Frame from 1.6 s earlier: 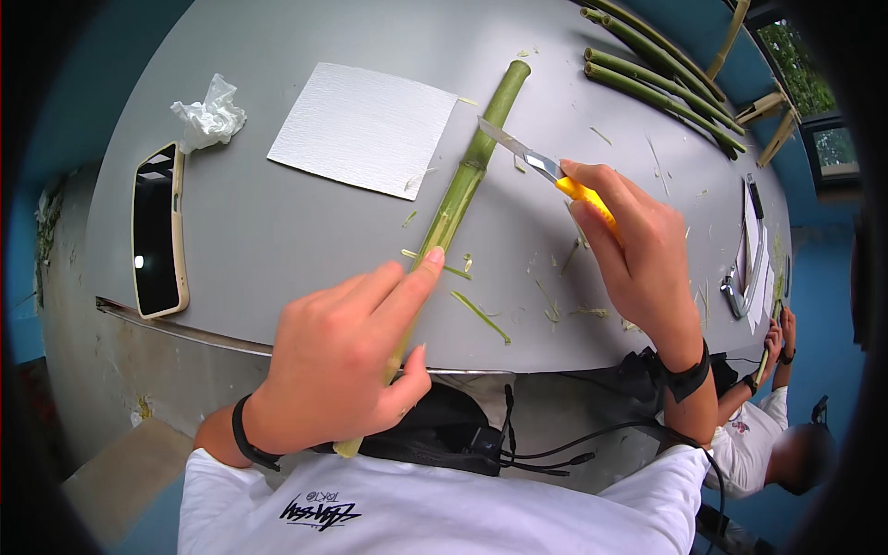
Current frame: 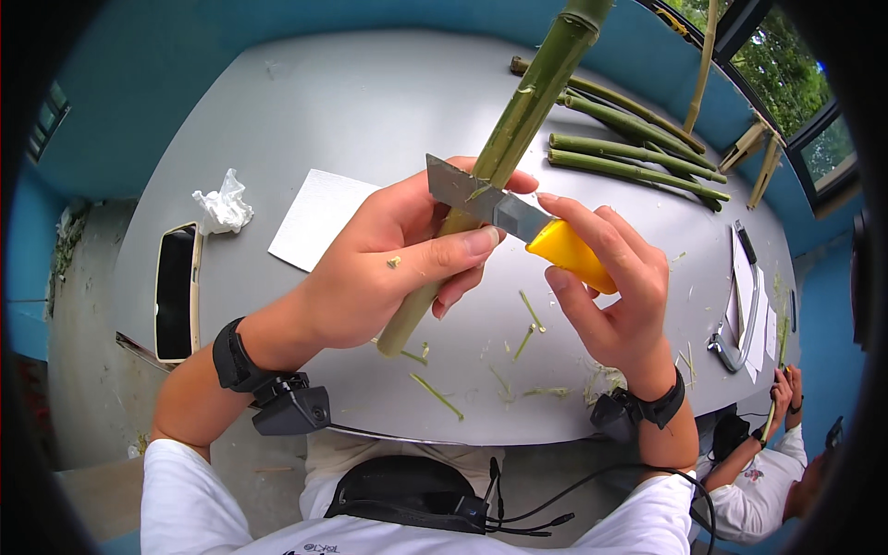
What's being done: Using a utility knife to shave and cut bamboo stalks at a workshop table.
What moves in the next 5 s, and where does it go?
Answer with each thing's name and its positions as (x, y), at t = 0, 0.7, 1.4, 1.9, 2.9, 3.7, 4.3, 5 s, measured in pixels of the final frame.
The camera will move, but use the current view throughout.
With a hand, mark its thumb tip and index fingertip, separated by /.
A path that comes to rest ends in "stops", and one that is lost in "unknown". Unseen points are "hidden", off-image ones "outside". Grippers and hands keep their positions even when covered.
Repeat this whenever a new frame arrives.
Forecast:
green bamboo stalk: (505, 146) (496, 150) (497, 148) (494, 152) (497, 160) (487, 147) (502, 153) (509, 144)
yellow utility knife: (544, 236) (540, 240) (551, 251) (553, 253) (557, 252) (550, 235) (559, 246) (572, 231)
left hand: (492, 232)/(519, 178) (513, 241)/(512, 191) (527, 255)/(512, 194) (529, 261)/(511, 188) (521, 252)/(486, 229) (509, 224)/(497, 184) (507, 235)/(471, 215) (508, 215)/(479, 187)
right hand: (554, 270)/(546, 197) (553, 276)/(547, 190) (561, 279)/(559, 200) (562, 281)/(556, 202) (561, 280)/(565, 205) (553, 263)/(555, 194) (561, 273)/(569, 196) (567, 260)/(582, 187)

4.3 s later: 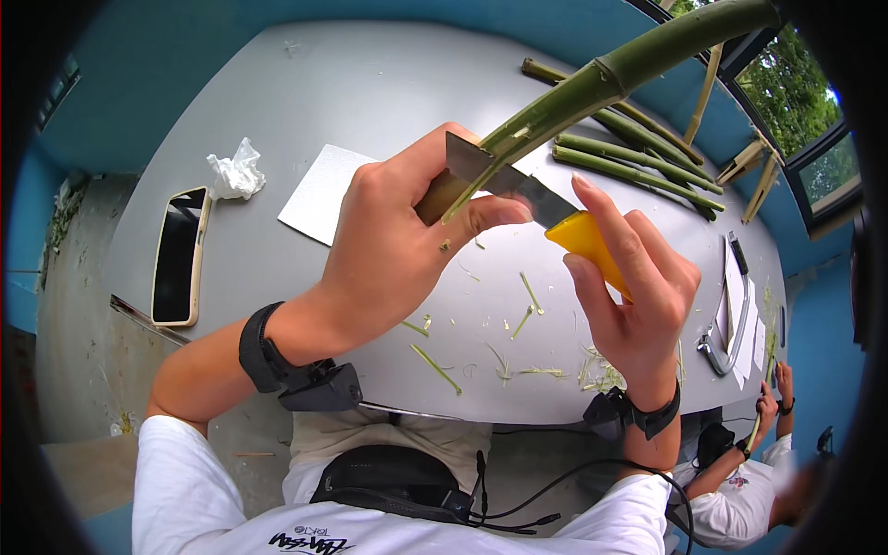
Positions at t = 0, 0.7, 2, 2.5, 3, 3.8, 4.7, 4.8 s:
green bamboo stalk: (516, 136) (523, 128) outside outside hidden (460, 153) (433, 76) (443, 80)
yellow utility knife: (563, 225) (576, 211) (619, 43) outside outside (545, 203) (510, 160) (512, 172)
left hand: (517, 210)/(483, 191) (519, 191)/(492, 166) (552, 11)/(505, 14) outside outside (503, 179)/(482, 172) (462, 123)/(446, 123) (466, 142)/(446, 139)
right hand: (563, 253)/(576, 177) (569, 240)/(587, 170) (611, 82)/(633, 14) (639, 15)/outside (683, 47)/outside (544, 229)/(553, 163) (520, 199)/(531, 125) (514, 206)/(528, 131)

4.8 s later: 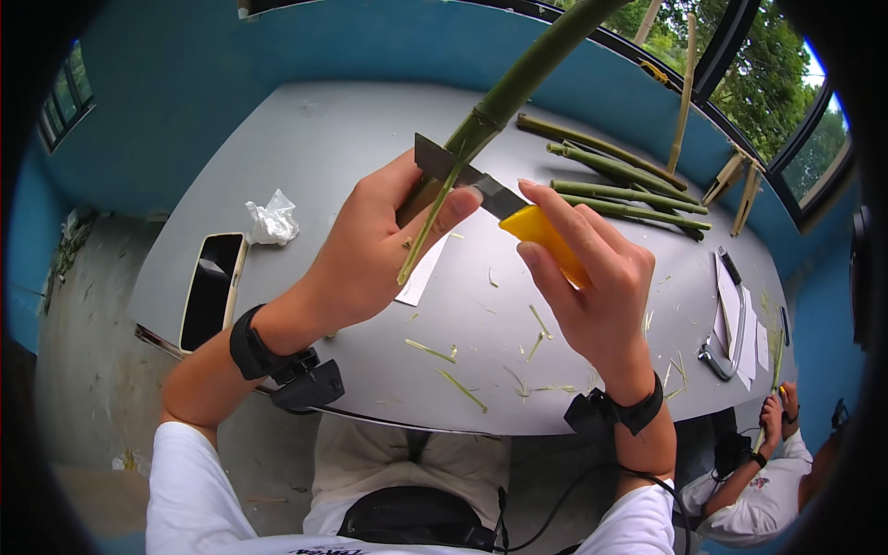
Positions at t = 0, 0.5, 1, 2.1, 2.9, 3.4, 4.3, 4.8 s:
green bamboo stalk: (461, 147) (463, 159) (463, 160) (460, 165) (460, 177) (461, 170) (467, 174) (465, 166)
yellow utility knife: (516, 216) (524, 217) (534, 221) (527, 219) (532, 214) (525, 224) (517, 231) (533, 223)
left hand: (483, 195)/(463, 194) (496, 200)/(455, 204) (489, 210)/(444, 209) (498, 222)/(457, 197) (502, 217)/(444, 222) (491, 229)/(468, 209) (490, 233)/(488, 195) (504, 226)/(466, 214)
right hand: (519, 244)/(526, 184) (525, 247)/(536, 182) (533, 248)/(547, 184) (523, 249)/(539, 183) (529, 245)/(546, 181) (521, 257)/(533, 188) (515, 261)/(522, 197) (527, 253)/(543, 190)

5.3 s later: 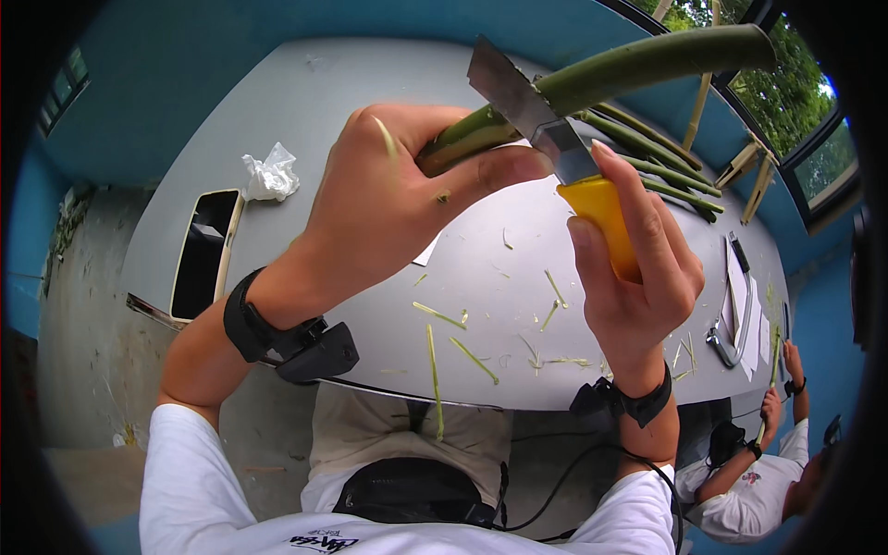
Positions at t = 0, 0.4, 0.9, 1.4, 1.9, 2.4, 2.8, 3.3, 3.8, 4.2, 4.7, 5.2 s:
green bamboo stalk: (493, 126) (488, 106) (498, 123) (502, 130) (478, 117) (491, 114) (488, 118) (492, 116) (500, 113) (508, 105) (501, 114) (497, 128)
yellow utility knife: (580, 183) (588, 174) (599, 160) (588, 162) (553, 185) (540, 201) (544, 198) (548, 195) (556, 197) (561, 187) (554, 200) (544, 211)
left hand: (539, 173)/(472, 179) (508, 139)/(491, 117) (504, 145)/(531, 92) (506, 155)/(531, 135) (494, 166)/(513, 142) (512, 187)/(515, 149) (514, 211)/(505, 151) (523, 198)/(467, 177) (520, 202)/(432, 200) (491, 150)/(496, 123) (510, 192)/(496, 140) (514, 213)/(505, 148)
right hand: (562, 213)/(596, 140) (569, 210)/(603, 139) (579, 197)/(605, 138) (573, 197)/(594, 139) (549, 212)/(564, 152) (538, 229)/(543, 168) (539, 227)/(547, 164) (538, 225)/(554, 159) (545, 225)/(566, 158) (552, 217)/(573, 152) (546, 229)/(560, 162) (538, 240)/(551, 171)

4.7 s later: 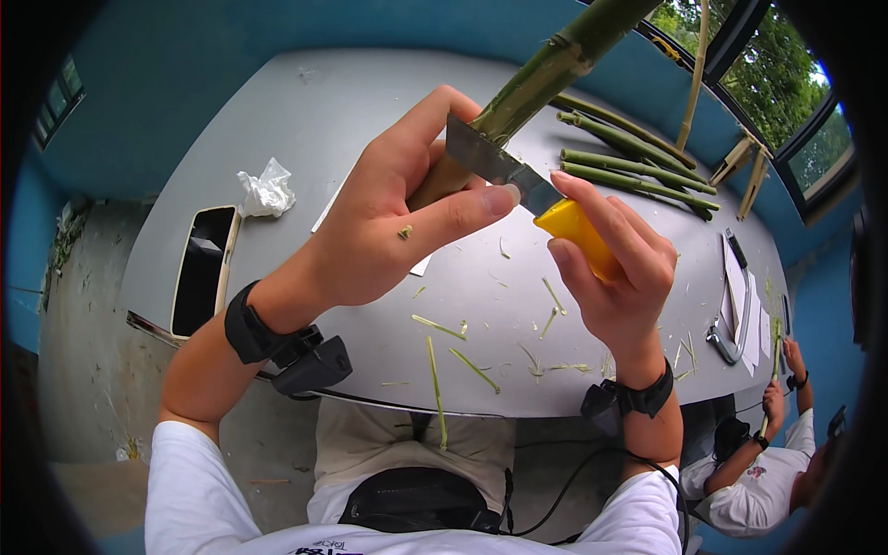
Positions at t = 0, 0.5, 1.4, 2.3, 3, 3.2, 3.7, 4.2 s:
left hand: (506, 206)/(490, 153) (510, 225)/(499, 161) (517, 235)/(511, 166) (530, 222)/(471, 195) (508, 197)/(518, 158) (494, 205)/(501, 171) (522, 222)/(490, 172) (510, 211)/(472, 179)
right hand: (542, 239)/(554, 172) (535, 250)/(545, 181) (540, 248)/(551, 179) (548, 240)/(569, 171) (554, 232)/(567, 166) (550, 237)/(563, 170) (548, 243)/(566, 178) (547, 241)/(575, 175)

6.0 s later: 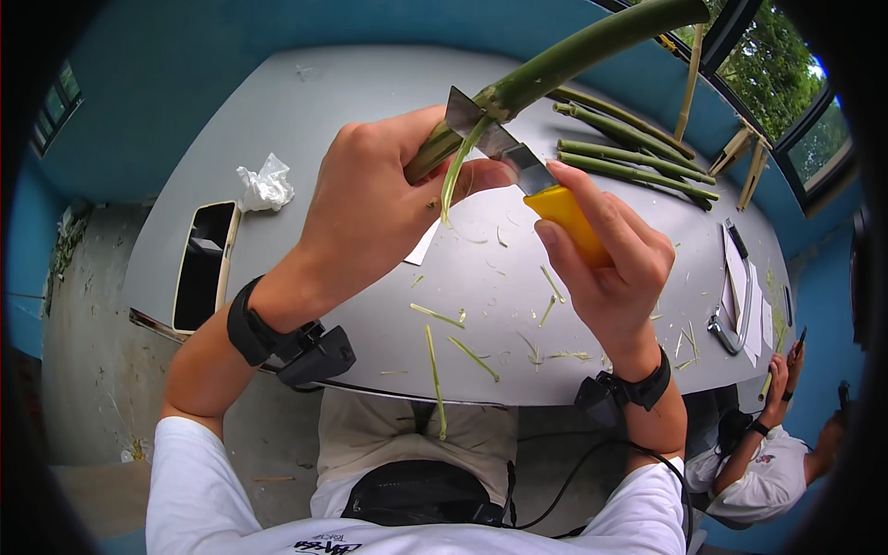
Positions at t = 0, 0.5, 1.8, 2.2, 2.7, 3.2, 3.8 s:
green bamboo stalk: (469, 122) (449, 120) (463, 122) (473, 117) (479, 120) (484, 126) (485, 124)
yellow utility knife: (542, 191) (559, 177) (531, 194) (538, 194) stops
left hand: (507, 171)/(464, 168) (479, 144)/(481, 105) (494, 175)/(469, 176) (503, 174)/(471, 172) (501, 179)/(469, 169) (506, 184)/(483, 159) (501, 177)/(491, 146)
right hand: (537, 221)/(555, 159) (549, 209)/(567, 148) (528, 220)/(533, 165) (533, 219)/(544, 159) (538, 220)/(553, 159) (535, 221)/(545, 162) (535, 220)/(545, 161)

